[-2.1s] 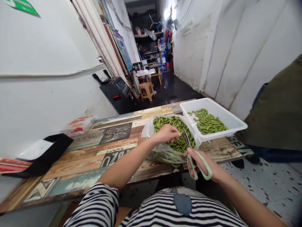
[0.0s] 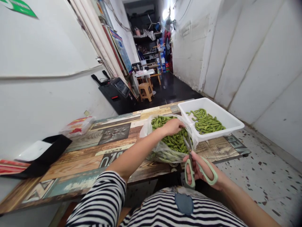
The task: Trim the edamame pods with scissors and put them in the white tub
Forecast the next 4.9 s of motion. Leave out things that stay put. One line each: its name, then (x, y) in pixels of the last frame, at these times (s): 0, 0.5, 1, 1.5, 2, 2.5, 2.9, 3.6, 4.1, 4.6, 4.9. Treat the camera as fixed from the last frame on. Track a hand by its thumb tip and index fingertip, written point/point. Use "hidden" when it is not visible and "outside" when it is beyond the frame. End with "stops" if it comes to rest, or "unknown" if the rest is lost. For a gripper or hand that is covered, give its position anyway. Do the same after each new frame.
scissors with pale green handles: (194, 160) (196, 158) (190, 153) (189, 153) (189, 158) (201, 159) (198, 157) (193, 155) (192, 152) (191, 155) (191, 154)
green edamame pod: hidden hidden hidden hidden hidden hidden hidden (180, 138) (183, 132) hidden hidden
left hand: (181, 129)/(185, 129) (178, 133)/(183, 129) (179, 137)/(178, 137) (180, 129)/(173, 129) (180, 123)/(177, 123) (181, 133)/(177, 132) (182, 133)/(183, 131) (180, 142)/(179, 139) (184, 133)/(179, 132) (166, 123)/(165, 121) (170, 131)/(166, 131)
right hand: (191, 151)/(184, 160) (192, 149)/(187, 158) (183, 145)/(183, 155) (185, 145)/(181, 155) (185, 148)/(180, 159) (197, 150)/(191, 159) (193, 148)/(189, 157) (183, 150)/(186, 159) (187, 145)/(182, 153) (188, 145)/(182, 156) (187, 146)/(181, 156)

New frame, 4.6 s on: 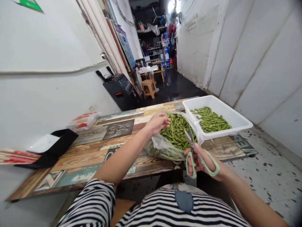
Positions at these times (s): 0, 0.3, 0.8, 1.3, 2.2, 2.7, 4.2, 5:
left hand: (170, 121)/(169, 118) (174, 129)/(170, 129) (183, 132)/(181, 131) (183, 137)/(182, 139) (186, 136)/(185, 138) (168, 121)/(170, 121) (183, 131)/(178, 131) (171, 130)/(172, 128)
right hand: (192, 143)/(186, 154) (192, 144)/(185, 154) (190, 145)/(186, 153) (187, 148)/(188, 158) (191, 143)/(187, 155) (195, 148)/(189, 158) (189, 142)/(185, 152) (190, 145)/(185, 152)

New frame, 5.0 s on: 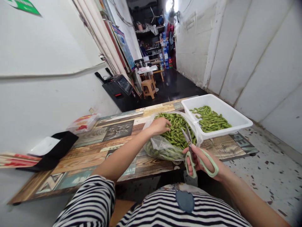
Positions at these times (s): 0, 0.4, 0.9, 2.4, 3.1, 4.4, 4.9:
green edamame pod: hidden (178, 126) (179, 134) hidden hidden hidden hidden
left hand: (170, 130)/(171, 128) (179, 126)/(177, 129) (183, 135)/(176, 138) unknown
right hand: (189, 144)/(184, 152) (188, 146)/(186, 154) (184, 150)/(191, 160) (192, 145)/(186, 156) stops

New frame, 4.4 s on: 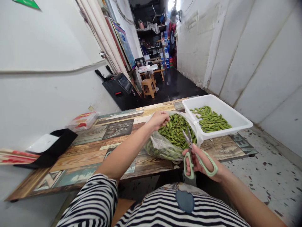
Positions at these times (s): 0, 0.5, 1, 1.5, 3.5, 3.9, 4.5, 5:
green edamame pod: hidden hidden (178, 133) (180, 126) hidden hidden hidden hidden
left hand: (171, 119)/(169, 120) (172, 127)/(169, 126) (178, 136)/(175, 133) (179, 130)/(175, 128) (169, 125)/(170, 124) (183, 135)/(181, 133) (182, 127)/(180, 127) (179, 127)/(173, 126)

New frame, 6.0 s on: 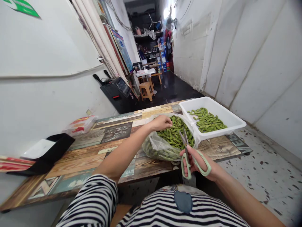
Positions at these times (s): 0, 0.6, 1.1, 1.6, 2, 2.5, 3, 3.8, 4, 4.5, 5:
scissors with pale green handles: (189, 153) (188, 154) (189, 151) (190, 152) (190, 152) (191, 152) (190, 153) (191, 155) (190, 154) (191, 153) (198, 157)
green edamame pod: hidden (178, 136) (181, 132) (168, 122) hidden hidden hidden hidden hidden hidden hidden
left hand: (172, 128)/(172, 128) (180, 138)/(178, 138) (180, 131)/(179, 133) (170, 122)/(168, 121) (173, 136)/(169, 134) (177, 120)/(175, 123) (176, 122)/(174, 121) (180, 133)/(178, 136) (177, 128)/(176, 132) (176, 131)/(175, 133) (179, 121)/(181, 120)
right hand: (186, 145)/(181, 154) (182, 144)/(183, 155) (186, 143)/(180, 152) (187, 143)/(183, 154) (187, 145)/(182, 154) (187, 146)/(181, 154) (186, 146)/(182, 155) (183, 147)/(184, 157) (186, 144)/(182, 154) (185, 144)/(183, 155) (193, 148)/(189, 158)

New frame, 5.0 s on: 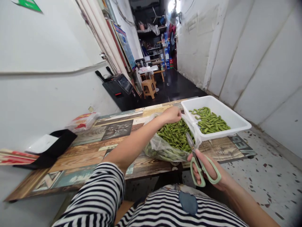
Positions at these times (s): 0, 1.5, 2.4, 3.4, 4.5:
scissors with pale green handles: (198, 160) (191, 152) (197, 159) (190, 152) (191, 155)
left hand: (181, 120)/(182, 119) (182, 131)/(180, 133) (184, 117)/(187, 114) (176, 132)/(178, 131) (178, 123)/(173, 123)
right hand: (194, 149)/(189, 159) (186, 145)/(183, 155) (194, 149)/(188, 159) (187, 145)/(182, 153) (188, 147)/(184, 156)

